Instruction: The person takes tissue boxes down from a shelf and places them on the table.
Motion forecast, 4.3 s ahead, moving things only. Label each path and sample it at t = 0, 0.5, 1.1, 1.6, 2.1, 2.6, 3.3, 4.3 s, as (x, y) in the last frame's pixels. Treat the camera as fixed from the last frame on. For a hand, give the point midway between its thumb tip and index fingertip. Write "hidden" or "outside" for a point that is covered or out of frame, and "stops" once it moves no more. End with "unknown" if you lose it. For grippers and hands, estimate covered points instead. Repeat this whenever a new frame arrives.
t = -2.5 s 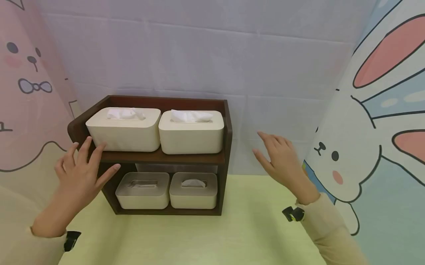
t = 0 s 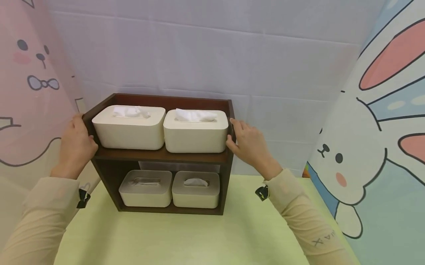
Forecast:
dark brown wooden shelf: (166, 155) (167, 156) (177, 156) (187, 155) (193, 156) stops
white tissue box: (196, 130) (196, 130) (196, 130) (196, 130) (196, 130) (196, 130) (196, 130) (220, 131)
left hand: (83, 125) (85, 125) (99, 124) (111, 125) (118, 128) (119, 126) (121, 116) (125, 114)
right hand: (229, 128) (231, 128) (242, 128) (254, 129) (262, 129) (262, 129) (258, 126) (220, 119)

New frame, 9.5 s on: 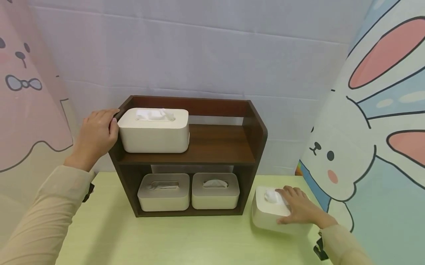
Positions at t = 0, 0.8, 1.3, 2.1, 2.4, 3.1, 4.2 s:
white tissue box: (281, 211) (275, 202) (274, 203) (273, 198) stops
right hand: (275, 206) (269, 199) (268, 200) (268, 196) (268, 193) (267, 187) (250, 200)

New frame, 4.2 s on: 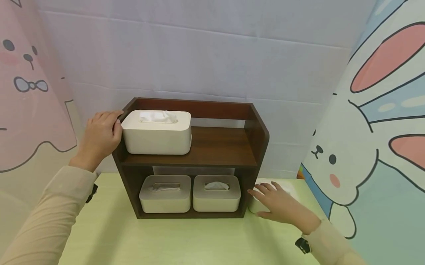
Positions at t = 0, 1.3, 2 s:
right hand: (252, 202) (190, 142) (168, 122)

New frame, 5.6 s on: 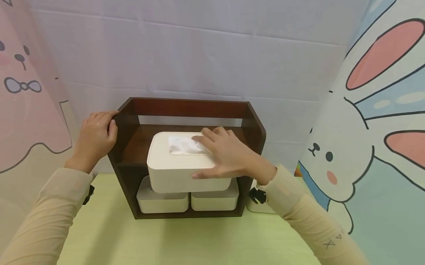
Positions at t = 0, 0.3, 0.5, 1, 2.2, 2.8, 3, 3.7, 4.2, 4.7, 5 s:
long white tissue box: (190, 161) (203, 178) (214, 190) (234, 217) (272, 230) (278, 227) stops
right hand: (192, 157) (205, 174) (214, 186) (231, 215) (271, 226) (276, 225) (277, 225) (274, 224) (249, 217) (229, 212) (220, 202)

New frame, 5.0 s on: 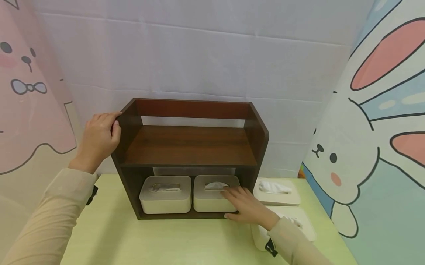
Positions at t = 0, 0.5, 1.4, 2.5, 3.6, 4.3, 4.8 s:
white tissue box: (217, 193) (217, 193) (217, 194) (217, 194) (218, 210) (221, 233) (223, 239)
right hand: (222, 203) (213, 189) (212, 188) (212, 191) (214, 209) (216, 232) (217, 237)

